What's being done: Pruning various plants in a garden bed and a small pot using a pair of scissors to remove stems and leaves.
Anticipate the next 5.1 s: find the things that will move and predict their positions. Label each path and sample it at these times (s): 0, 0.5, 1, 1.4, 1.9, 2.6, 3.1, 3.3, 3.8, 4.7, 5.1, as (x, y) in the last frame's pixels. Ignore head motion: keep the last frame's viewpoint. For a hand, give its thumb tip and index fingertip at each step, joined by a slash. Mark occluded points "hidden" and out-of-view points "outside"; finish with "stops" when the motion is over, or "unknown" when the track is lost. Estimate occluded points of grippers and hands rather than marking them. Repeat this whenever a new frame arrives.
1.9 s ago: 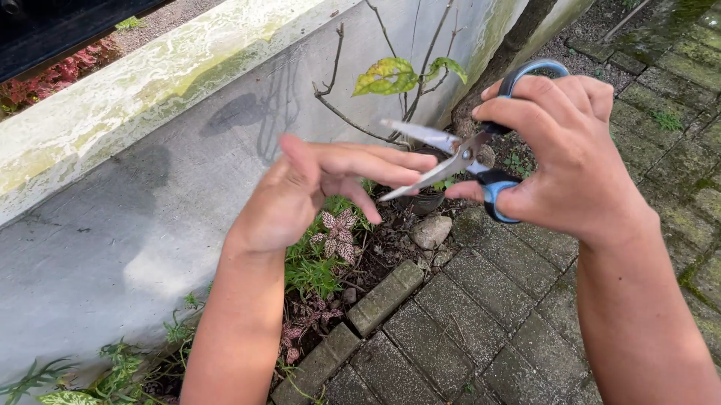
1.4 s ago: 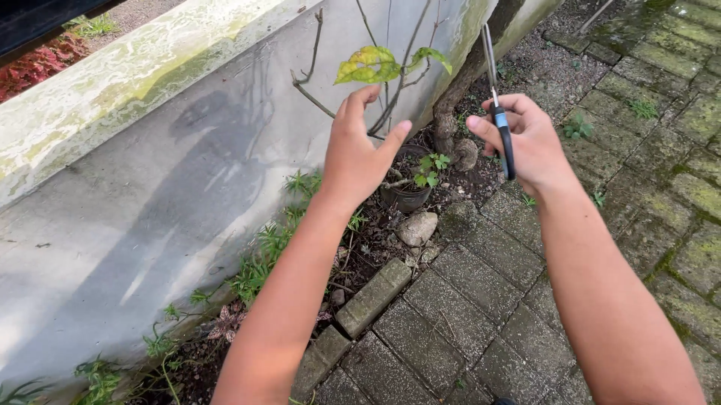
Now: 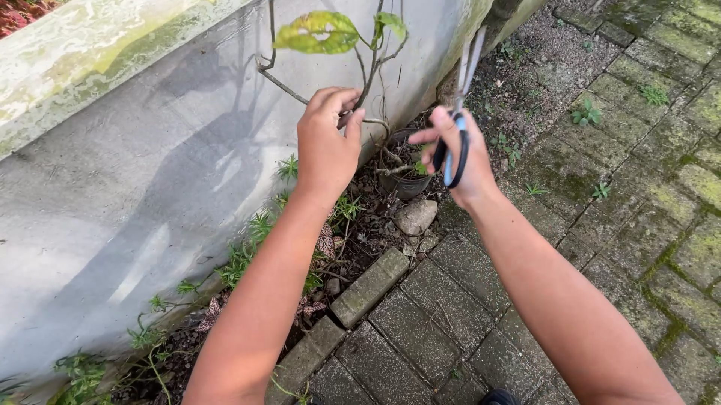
blue and black scissors: (458, 108) (408, 129) (429, 124) (460, 100) (473, 94) (480, 88) (482, 86) (494, 81) (513, 86) (485, 92) (484, 96)
left hand: (359, 109)/(356, 91) (367, 122)/(372, 103) (366, 120)/(368, 100) (376, 131)/(373, 104) (389, 139)/(385, 110) (394, 146)/(391, 114) (401, 151)/(397, 116) stops
right hand: (438, 107)/(434, 117) (389, 132)/(382, 142) (400, 132)/(418, 126) (440, 122)/(461, 102) (453, 118)/(481, 92) (450, 118)/(496, 89) (454, 113)/(498, 89) (458, 111)/(501, 95) (473, 91)/(487, 89) (457, 120)/(496, 86) (452, 132)/(491, 108)

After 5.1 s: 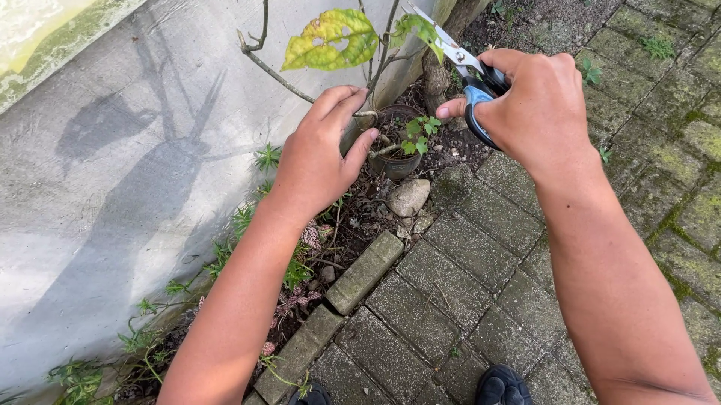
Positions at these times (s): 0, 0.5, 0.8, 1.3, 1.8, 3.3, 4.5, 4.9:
blue and black scissors: (465, 63) (469, 57) (471, 58) (472, 61) (473, 60) (494, 44) (506, 55) (492, 53)
left hand: (373, 133)/(364, 92) (374, 133)/(364, 91) (379, 138)/(369, 96) (381, 142)/(371, 96) (377, 136)/(368, 94) (377, 133)/(368, 92) (436, 38)/(439, 30) (453, 46)/(461, 45)
right hand: (431, 107)/(474, 76) (432, 101)/(484, 56) (438, 100)/(492, 51) (442, 99)/(491, 53) (435, 109)/(495, 48) (469, 101)/(536, 48) (484, 103)/(535, 55) (461, 101)/(531, 57)

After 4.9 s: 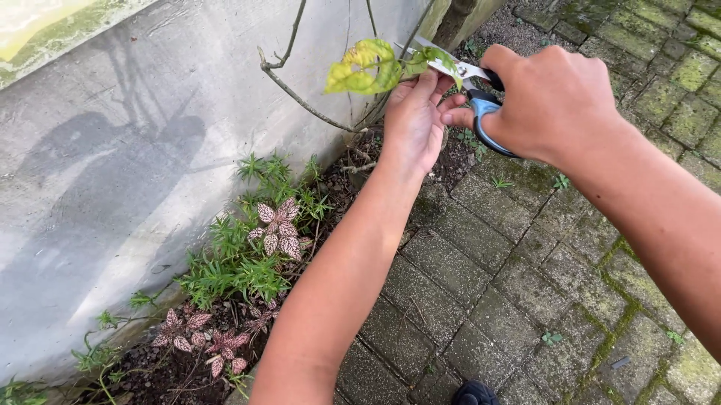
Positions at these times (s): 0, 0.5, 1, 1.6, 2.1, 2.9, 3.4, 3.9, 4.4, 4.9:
blue and black scissors: (467, 75) (461, 78) (507, 95) (501, 161) (434, 111) (442, 91) (423, 88) (417, 90) (412, 83) (456, 179)
left hand: (433, 69)/(440, 68) (415, 56)/(423, 55) (400, 56)/(411, 43) (390, 121)/(384, 114) (353, 106)/(345, 72) (354, 106)/(344, 97) (357, 109)/(351, 99) (358, 113)/(357, 102) (364, 106)/(357, 95) (350, 89)/(342, 66)
right hand: (440, 116)/(500, 81) (465, 112)/(500, 83) (468, 127)/(517, 108) (472, 169)/(482, 171) (406, 137)/(441, 123) (412, 123)/(468, 127) (386, 128)/(473, 119) (378, 122)/(441, 95) (377, 105)/(448, 115) (442, 188)/(445, 210)

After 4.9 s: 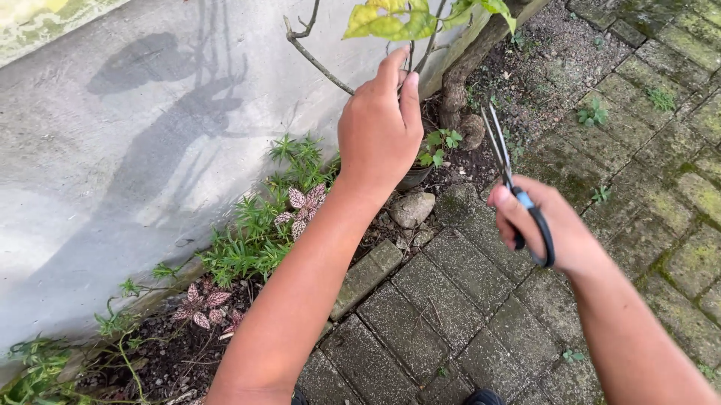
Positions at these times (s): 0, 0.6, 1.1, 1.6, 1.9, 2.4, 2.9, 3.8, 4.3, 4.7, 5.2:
blue and black scissors: (511, 187) (457, 241) (459, 237) (472, 235) (457, 248) (450, 258) (452, 260) (460, 259) (457, 274) (441, 275) (431, 287)
left hand: (412, 79)/(405, 52) (416, 78)/(408, 49) (417, 94)/(411, 62) (440, 100)/(445, 73) (433, 95)/(428, 86) (428, 92)/(414, 83) (426, 92)/(409, 105) (432, 113)/(423, 71) (332, 257)/(334, 241) (354, 309)/(362, 301) (324, 364)/(334, 339)
right hand: (496, 196)/(493, 218) (442, 250)/(448, 267) (443, 245)/(440, 252) (462, 245)/(456, 242) (445, 260)/(440, 260) (435, 267)/(432, 266) (438, 269)/(435, 269) (446, 270)/(442, 267) (448, 282)/(447, 286) (431, 278)/(427, 280) (424, 298)/(428, 299)

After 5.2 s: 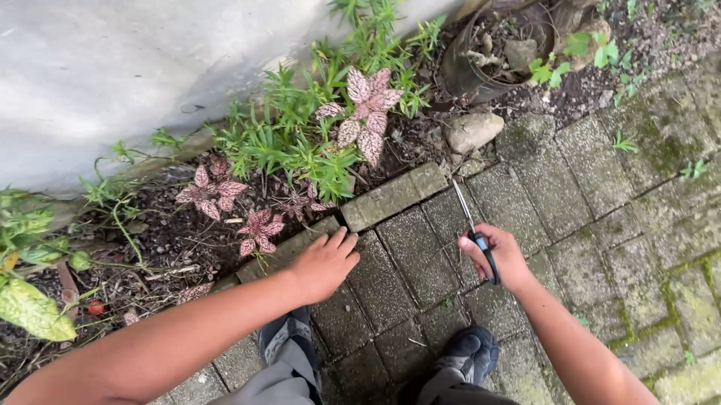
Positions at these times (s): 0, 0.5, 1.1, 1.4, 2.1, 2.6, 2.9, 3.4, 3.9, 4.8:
blue and black scissors: (473, 233) (509, 177) (514, 78) (515, 73) (531, 65) (517, 61) (509, 73) (513, 95) (507, 118) (494, 192)
left hand: (335, 279)/(350, 258) (357, 256)/(369, 249) (352, 260)/(357, 253) (353, 261)/(357, 255) (355, 259)/(357, 253) (375, 271)/(378, 255) (476, 133)/(485, 157) (540, 87)/(525, 119) (527, 137)/(480, 116) (345, 185)/(356, 142)
right hand: (462, 242)/(464, 244) (502, 212)/(514, 177) (507, 111)/(532, 72) (503, 99)/(533, 89) (532, 98)/(560, 86) (477, 83)/(540, 93) (474, 92)/(515, 102) (495, 96)/(502, 121) (502, 142)/(499, 141) (475, 210)/(484, 188)

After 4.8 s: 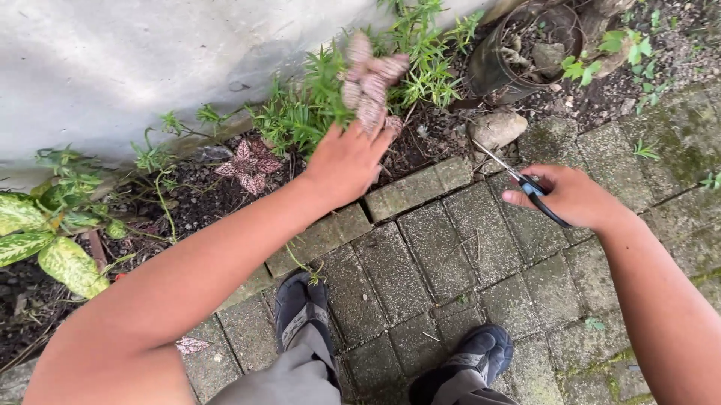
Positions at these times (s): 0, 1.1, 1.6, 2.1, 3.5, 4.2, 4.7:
blue and black scissors: (523, 181) (475, 191) (471, 197) (450, 217) (429, 226) (441, 221) (463, 209)
thin green sprig: (302, 264) (302, 264) (305, 264) (306, 264) (160, 195) (333, 278) (358, 249)
left hand: (378, 168)/(392, 127) (324, 131)/(328, 126) (384, 218)/(375, 234) (294, 272)/(309, 264) (172, 191)/(177, 179) (335, 282)/(344, 278) (352, 263)/(356, 240)
right hand: (505, 196)/(511, 179) (490, 214)/(487, 187) (488, 217)/(481, 188) (472, 234)/(455, 205) (451, 241)/(429, 211) (462, 237)/(441, 208) (478, 231)/(466, 197)

